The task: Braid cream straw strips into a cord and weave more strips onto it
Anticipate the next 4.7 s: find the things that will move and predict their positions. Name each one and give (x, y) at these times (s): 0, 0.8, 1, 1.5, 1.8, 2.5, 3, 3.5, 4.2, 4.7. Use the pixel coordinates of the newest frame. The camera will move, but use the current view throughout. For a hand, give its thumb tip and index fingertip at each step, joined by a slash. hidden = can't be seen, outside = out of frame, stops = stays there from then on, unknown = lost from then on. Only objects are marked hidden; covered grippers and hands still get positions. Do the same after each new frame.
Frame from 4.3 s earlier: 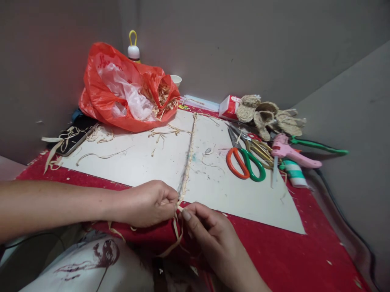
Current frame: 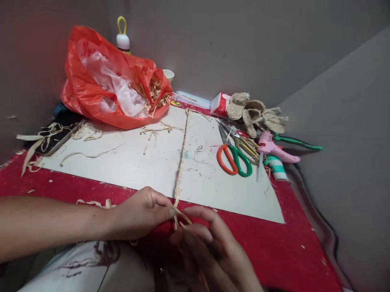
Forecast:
loose cream straw strip: (185, 218) (183, 216) (184, 215) (174, 211) (182, 241) hidden hidden hidden hidden hidden
left hand: (183, 212)/(185, 230) (178, 210)/(178, 227) (179, 211)/(179, 227) (177, 206)/(177, 225) (180, 208)/(182, 227) (173, 215)/(167, 237) (176, 215)/(178, 233) (175, 216)/(178, 229) (178, 219)/(179, 235) (175, 213)/(175, 232)

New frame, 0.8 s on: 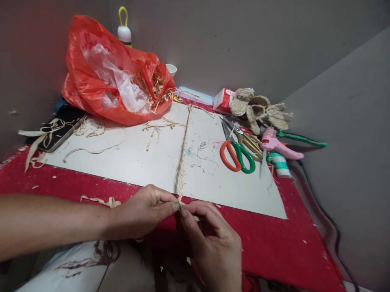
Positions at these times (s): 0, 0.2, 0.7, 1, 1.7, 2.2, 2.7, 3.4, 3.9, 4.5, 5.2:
loose cream straw strip: (188, 211) (189, 211) (178, 206) (187, 236) hidden hidden hidden hidden hidden hidden hidden
left hand: (183, 206)/(183, 222) (184, 206)/(184, 222) (182, 202)/(181, 220) (185, 204)/(187, 222) (178, 211)/(172, 232) (181, 211)/(183, 228) (179, 211)/(183, 224) (183, 214)/(184, 230) (179, 209)/(180, 227) (175, 210)/(173, 225) (166, 209)/(157, 224)
right hand: (185, 210)/(183, 213) (185, 210)/(183, 213) (185, 217)/(175, 210) (188, 208)/(184, 195) (171, 218)/(171, 241) (173, 230)/(168, 212) (172, 224)/(168, 212) (170, 217)/(180, 184) (180, 214)/(175, 198) (178, 218)/(175, 230) (173, 207)/(177, 229)

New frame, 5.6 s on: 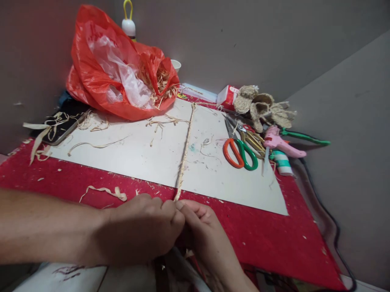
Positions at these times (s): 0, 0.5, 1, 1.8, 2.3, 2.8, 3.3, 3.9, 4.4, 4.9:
braided cream straw cord: (185, 158) (186, 159) (191, 154) (207, 140) (188, 75) (221, 116) (221, 99) (209, 126) (212, 128) (214, 125)
left hand: (164, 226)/(171, 222) (157, 237)/(156, 238) (187, 202)/(181, 214) (195, 177)/(188, 188) (178, 95)/(174, 108) (193, 134)/(190, 138) (187, 121)/(185, 127) (181, 99)/(176, 108) (186, 97)/(184, 106) (194, 103)/(192, 112)
right hand: (176, 201)/(179, 223) (180, 201)/(174, 215) (184, 198)/(181, 214) (187, 187)/(180, 189) (219, 152)/(207, 156) (194, 97)/(193, 95) (215, 62)/(212, 65) (223, 89)/(219, 88) (210, 95)/(210, 96) (200, 107)/(199, 111)

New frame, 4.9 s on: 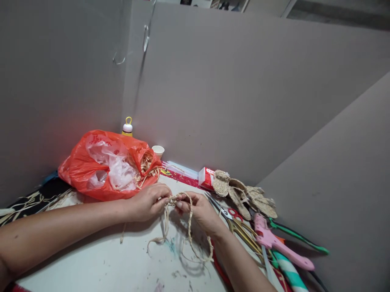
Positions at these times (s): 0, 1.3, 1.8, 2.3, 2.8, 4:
braided cream straw cord: (190, 227) (192, 221) (193, 222) (210, 184) (295, 194) (196, 195)
left hand: (170, 199)/(169, 206) (168, 201)/(167, 207) (169, 199)/(166, 206) (157, 181)/(153, 186) (156, 182)/(152, 186) (169, 203)/(165, 209)
right hand: (175, 204)/(176, 205) (187, 188)/(187, 196) (199, 181)/(194, 192) (276, 177)/(275, 191) unknown

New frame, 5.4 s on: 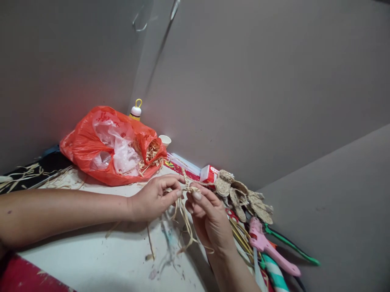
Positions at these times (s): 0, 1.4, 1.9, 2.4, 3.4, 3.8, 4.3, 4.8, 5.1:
braided cream straw cord: (189, 199) (177, 194) (176, 198) (178, 204) (195, 199) (229, 233) (190, 190) (190, 193) (190, 194)
left hand: (183, 192)/(180, 202) (168, 201)/(173, 202) (172, 204)/(174, 209) (173, 210)/(176, 214) (180, 212)/(174, 215) (226, 233)/(218, 240) (181, 185)/(184, 185) stops
right hand: (195, 193)/(197, 193) (178, 195)/(176, 191) (177, 198)/(175, 196) (178, 202)/(181, 206) (209, 188)/(208, 191) (218, 187)/(221, 197) (180, 168)/(180, 169) (179, 170)/(180, 170) (178, 171)/(179, 170)

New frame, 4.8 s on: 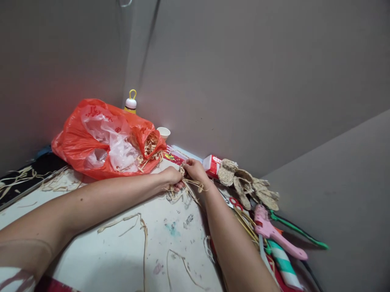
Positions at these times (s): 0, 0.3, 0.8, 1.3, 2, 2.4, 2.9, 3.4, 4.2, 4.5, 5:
braided cream straw cord: (192, 186) (192, 187) (191, 206) (189, 213) (191, 214) (191, 215) (191, 216) (191, 215) (180, 184) (177, 181) (180, 179)
left hand: (182, 179)/(185, 181) (181, 180)/(184, 182) (181, 181)/(182, 182) (183, 181)/(181, 181) (185, 178)/(183, 179) (183, 176)/(182, 179) (183, 180)/(182, 181) (185, 182)/(182, 180) (185, 178)/(184, 177) (185, 175)/(181, 173) (182, 170)/(180, 168)
right hand: (180, 163)/(180, 162) (179, 164)/(179, 163) (185, 175)/(191, 182) (184, 186)/(187, 189) (185, 181)/(187, 187) (183, 183)/(191, 188) (183, 185)/(188, 189) (185, 185)/(188, 190) (184, 181)/(183, 186) (183, 186)/(180, 186) (183, 203)/(177, 202)

